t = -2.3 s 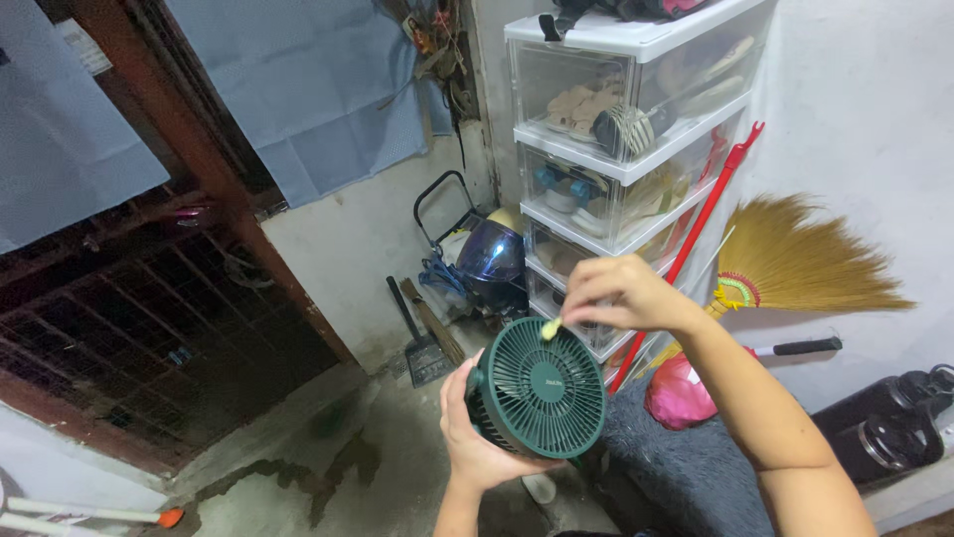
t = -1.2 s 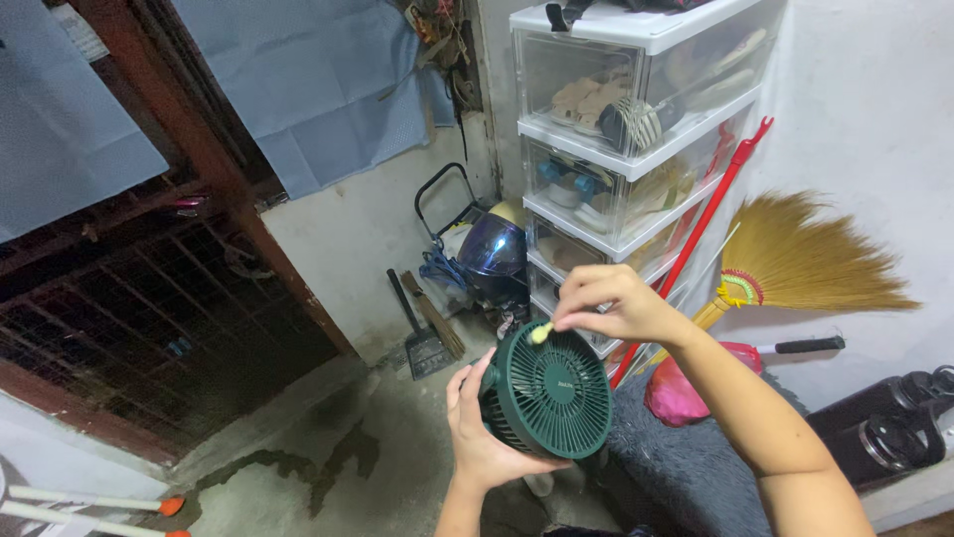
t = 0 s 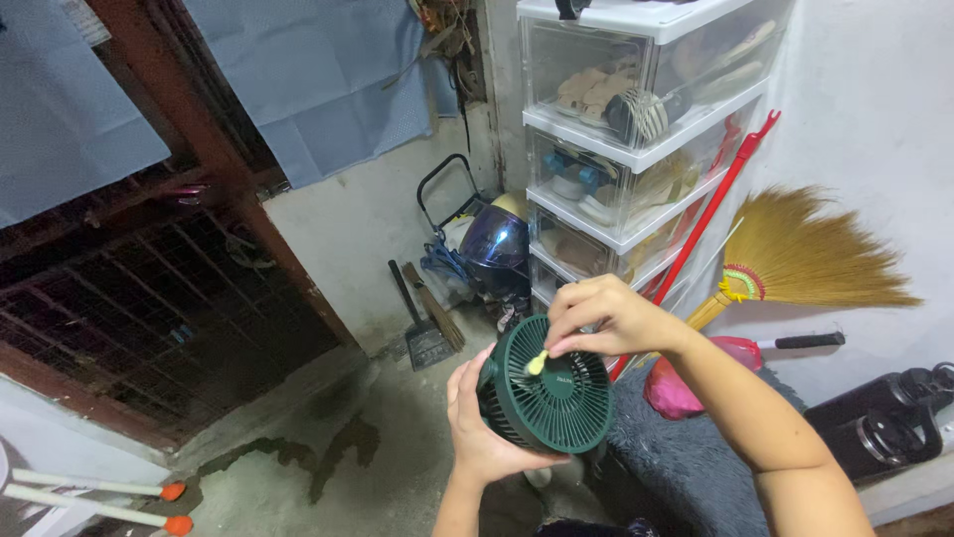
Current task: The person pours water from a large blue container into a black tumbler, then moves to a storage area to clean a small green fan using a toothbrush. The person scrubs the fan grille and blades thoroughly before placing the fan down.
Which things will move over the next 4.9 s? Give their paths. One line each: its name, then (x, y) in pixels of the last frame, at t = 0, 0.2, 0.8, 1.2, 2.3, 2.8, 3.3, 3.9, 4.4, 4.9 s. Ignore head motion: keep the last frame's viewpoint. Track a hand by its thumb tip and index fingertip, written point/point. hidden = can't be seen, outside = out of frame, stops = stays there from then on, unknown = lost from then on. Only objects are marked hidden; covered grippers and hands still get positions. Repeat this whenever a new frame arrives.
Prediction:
small green fan: (547, 386) (548, 387) (545, 383) (542, 383) (521, 377) (525, 377) stops
pale yellow toothbrush: (546, 355) (544, 363) (546, 379) (550, 375) (574, 404) (591, 388) (583, 358) (582, 359) (580, 359) (563, 385)
left hand: (566, 453)/(484, 354) (568, 453)/(483, 352) (565, 449)/(480, 352) (564, 449)/(480, 354) (553, 439)/(455, 352) (549, 443)/(452, 352) (554, 443)/(460, 357) (557, 445)/(469, 356) (556, 444)/(470, 358) (554, 447)/(459, 360)
right hand: (552, 358)/(546, 348) (554, 366)/(547, 357) (558, 381)/(551, 371) (556, 380)/(551, 372) (581, 401)/(580, 390) (595, 384)/(590, 377) (595, 364)/(591, 355) (592, 363)/(589, 352) (591, 367)/(587, 357) (570, 390)/(568, 381)

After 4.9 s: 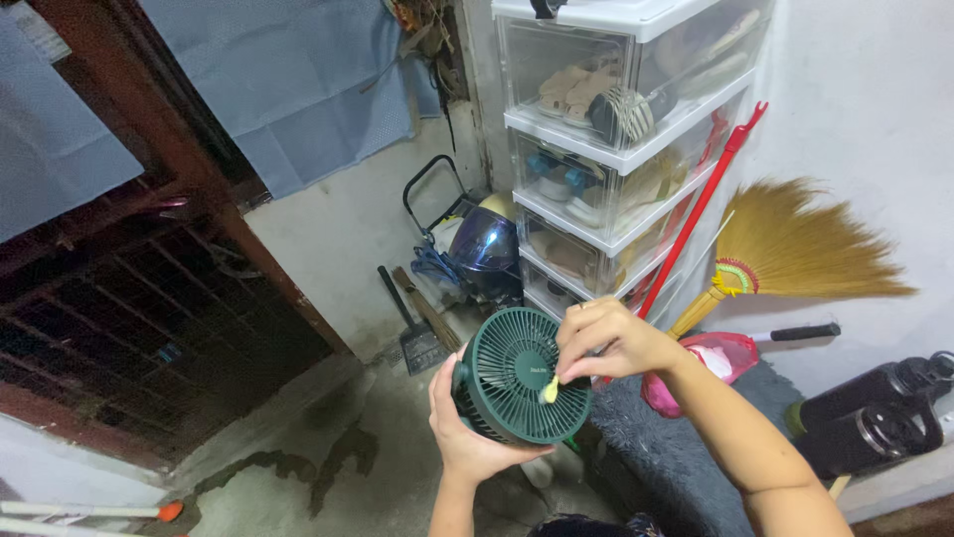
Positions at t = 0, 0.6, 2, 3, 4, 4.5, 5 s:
small green fan: (523, 377) (524, 379) (739, 426) (748, 415) stops
pale yellow toothbrush: (558, 379) (568, 368) (779, 424) hidden hidden hidden (805, 435)
left hand: (551, 440)/(453, 358) (551, 440)/(456, 355) (683, 468)/(646, 394) (612, 483)/(574, 433) (530, 454)/(524, 431) (568, 438)/(570, 422) (550, 427)/(546, 413)
right hand: (565, 383)/(562, 375) (572, 368)/(568, 358) (748, 423)/(768, 445) (737, 392)/(764, 395) (861, 478)/(853, 420) (872, 505)/(859, 434) (932, 519)/(936, 470)

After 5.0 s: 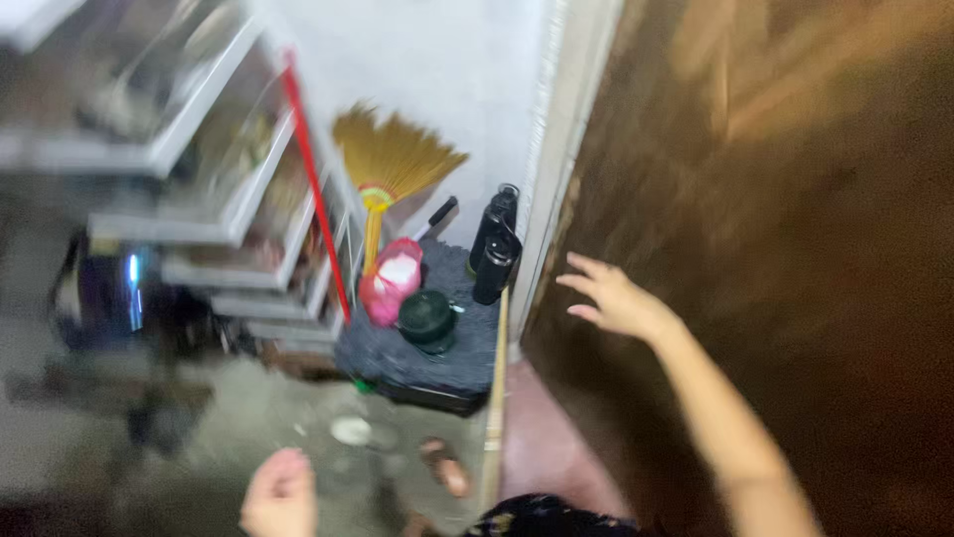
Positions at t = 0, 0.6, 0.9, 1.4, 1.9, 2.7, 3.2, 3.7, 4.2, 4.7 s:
left hand: (303, 461)/(290, 452) outside outside (364, 515)/(350, 504) (534, 354)/(529, 340) (631, 367)/(631, 349) (696, 526)/(711, 511) outside outside outside
right hand: (569, 314)/(557, 278) (603, 318)/(589, 303) (603, 330)/(590, 316) (627, 332)/(613, 318) (639, 357)/(627, 340) (702, 370)/(687, 350) (774, 491)/(748, 474) outside outside outside

